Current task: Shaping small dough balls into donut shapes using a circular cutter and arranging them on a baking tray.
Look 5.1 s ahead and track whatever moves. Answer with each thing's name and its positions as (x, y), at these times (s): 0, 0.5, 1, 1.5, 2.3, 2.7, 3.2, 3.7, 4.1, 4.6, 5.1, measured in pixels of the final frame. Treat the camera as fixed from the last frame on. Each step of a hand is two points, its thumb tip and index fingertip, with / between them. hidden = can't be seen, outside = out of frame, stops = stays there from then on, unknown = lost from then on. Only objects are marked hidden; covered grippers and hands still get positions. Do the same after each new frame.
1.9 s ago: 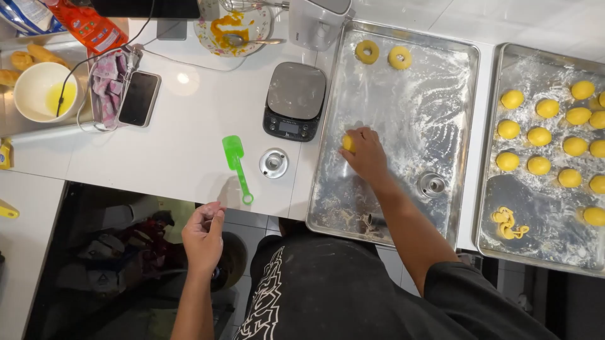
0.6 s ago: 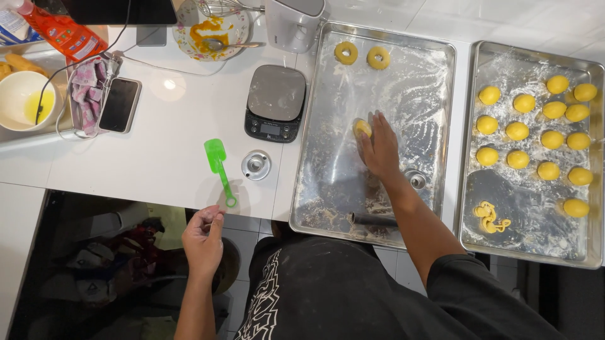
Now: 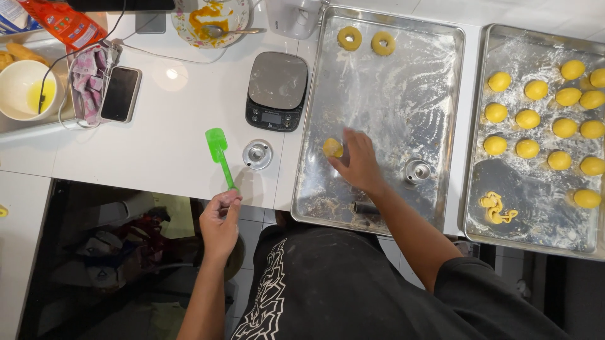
yellow dough piece: (333, 148) (338, 153) (358, 160) (364, 159) (364, 159) (364, 159) (364, 159) (364, 159) (364, 159) (364, 168) (364, 169)
dark grey rolling pin: (371, 209) (371, 209) (371, 209) (371, 209) (368, 165) (361, 161) (364, 146) (363, 169) (357, 185) (404, 205) (401, 177)
left hand: (236, 202)/(237, 195) (316, 171)/(318, 165) (353, 161)/(350, 151) (377, 178)/(374, 143) (359, 163)/(363, 140) (357, 159)/(355, 140) (358, 129)/(358, 105) (358, 178)/(357, 148) (346, 186)/(347, 171) (365, 172)/(358, 157) (359, 169)/(352, 162)
right hand: (328, 159)/(341, 130) (334, 158)/(339, 149) (367, 175)/(372, 162) (391, 197)/(389, 174) (375, 173)/(380, 159) (364, 168)/(369, 146) (377, 133)/(386, 117) (365, 183)/(387, 155) (379, 186)/(376, 184) (425, 216)/(421, 211) (412, 194)/(416, 183)

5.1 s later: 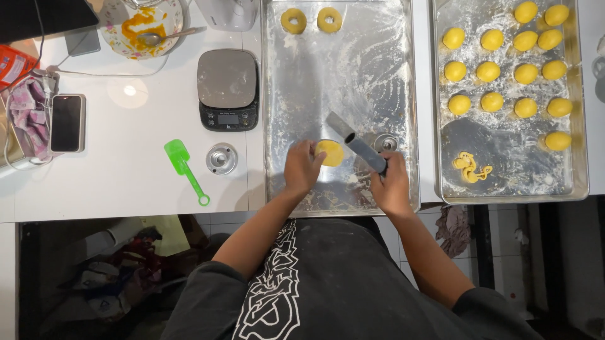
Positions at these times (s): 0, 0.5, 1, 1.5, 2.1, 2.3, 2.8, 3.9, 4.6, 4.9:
yellow dough piece: (329, 153) (330, 148) (330, 148) (330, 148) (330, 148) (333, 148) (335, 152) (321, 140) stops
dark grey rolling pin: (367, 154) (331, 160) (332, 138) (330, 144) (334, 182) (364, 186) stops
left hand: (324, 153)/(315, 148) (324, 164)/(317, 138) (322, 116)/(312, 93) (327, 132)/(318, 108) (318, 149)/(315, 137) (334, 139)/(327, 123) (334, 147)/(331, 144) (308, 160)/(304, 124) (342, 154)/(340, 120) (343, 153)/(346, 129)
right hand: (380, 169)/(381, 157) (332, 164)/(345, 140) (338, 122)/(355, 102) (337, 140)/(355, 117) (344, 183)/(354, 177) (386, 176)/(385, 182) (334, 157)/(347, 145) (334, 157)/(340, 122) (355, 143)/(369, 119) (382, 148)/(396, 129)

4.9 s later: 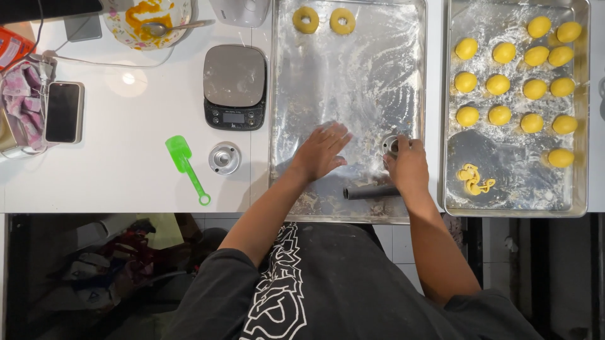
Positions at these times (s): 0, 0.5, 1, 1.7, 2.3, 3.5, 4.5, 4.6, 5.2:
round metal donut cutter: (394, 145) (332, 141) (326, 145) (326, 143) (323, 144) (323, 143) (321, 149) stops
left hand: (346, 160)/(351, 135) (321, 168)/(303, 131) (323, 162)/(308, 132) (307, 160)/(304, 142) (252, 182)/(244, 167) (192, 222)/(178, 213) (196, 214)/(186, 204) (199, 215)/(187, 204) (302, 155)/(301, 145)
right hand: (387, 156)/(401, 138) (332, 150)/(332, 132) (328, 155)/(328, 137) (344, 130)/(344, 105) (318, 144)/(328, 132) (320, 139)/(325, 134) (319, 146)/(329, 142) (318, 144)/(330, 142) (308, 149)/(330, 141)

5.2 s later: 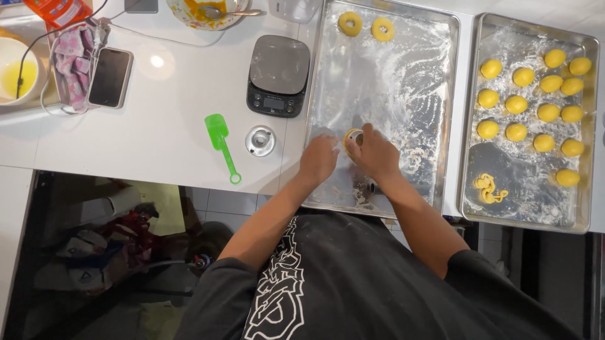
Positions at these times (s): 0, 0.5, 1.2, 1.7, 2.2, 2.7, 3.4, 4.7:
round metal donut cutter: (356, 141) (361, 142) (358, 142) (364, 142) (364, 142) (356, 141) (358, 136) (372, 132)
thin yellow dough strip: hidden hidden (358, 144) (358, 120) (340, 128) (336, 132) (372, 126) (467, 159)
left hand: (338, 148)/(337, 139) (345, 143)/(356, 139) (348, 155)/(355, 140) (352, 143)/(347, 131) (335, 131)/(339, 129) (334, 120)/(334, 115) (334, 113)/(336, 109) (373, 137)/(378, 102)
right hand: (346, 141)/(365, 138) (352, 154)/(355, 159) (369, 142)/(369, 144) (384, 108)/(377, 106) (363, 126)/(365, 116) (369, 119)/(375, 113) (356, 132)/(362, 138) (541, 152)/(545, 148)

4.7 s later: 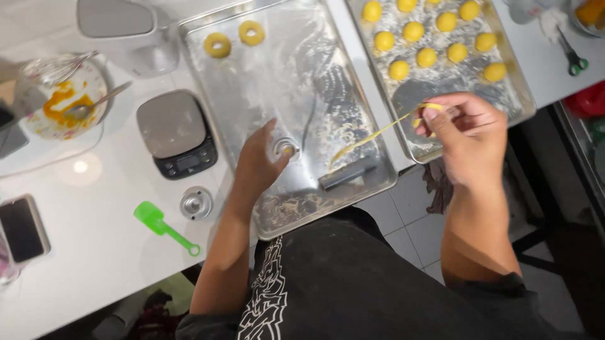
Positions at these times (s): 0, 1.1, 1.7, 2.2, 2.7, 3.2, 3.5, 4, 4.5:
yellow dough piece: (286, 150) (288, 150) (297, 156) (299, 159) (301, 166) (299, 162) (302, 161) (313, 161) (319, 154)
round metal donut cutter: (285, 149) (290, 150) (297, 156) (298, 158) (333, 127) (333, 133) stops
thin yellow dough strip: (380, 131) (432, 123) stops
small yellow dough plug: hidden hidden hidden hidden (302, 164) (301, 162) (301, 161) (359, 145) (413, 129)
left hand: (289, 153)/(274, 120) (302, 163)/(288, 138) (305, 165)/(299, 141) (266, 165)/(280, 150) (291, 164)/(288, 155) (291, 163)/(285, 151) (293, 163)/(287, 151) (300, 161)/(296, 150) (313, 157)/(310, 135)
right hand: (424, 110)/(426, 103) (457, 118)/(478, 101) (300, 167)/(299, 143) (289, 168)/(300, 152) (328, 132)/(338, 121) (299, 172)/(311, 166) (299, 168)/(307, 167) (405, 124)/(419, 115) (343, 127)/(321, 141)

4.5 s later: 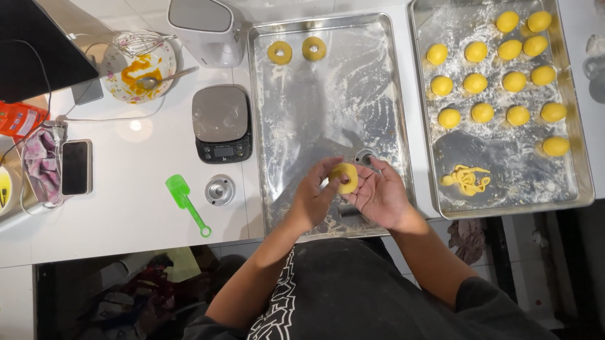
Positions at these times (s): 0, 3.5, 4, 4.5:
yellow dough piece: (344, 178) (348, 43) stops
yellow dough ball: (508, 22) (496, 14) (487, 21) (484, 24)
right hand: (375, 158)/(350, 166) (485, 26)/(490, 8) (497, 18)/(502, 10) (476, 36)/(479, 20)

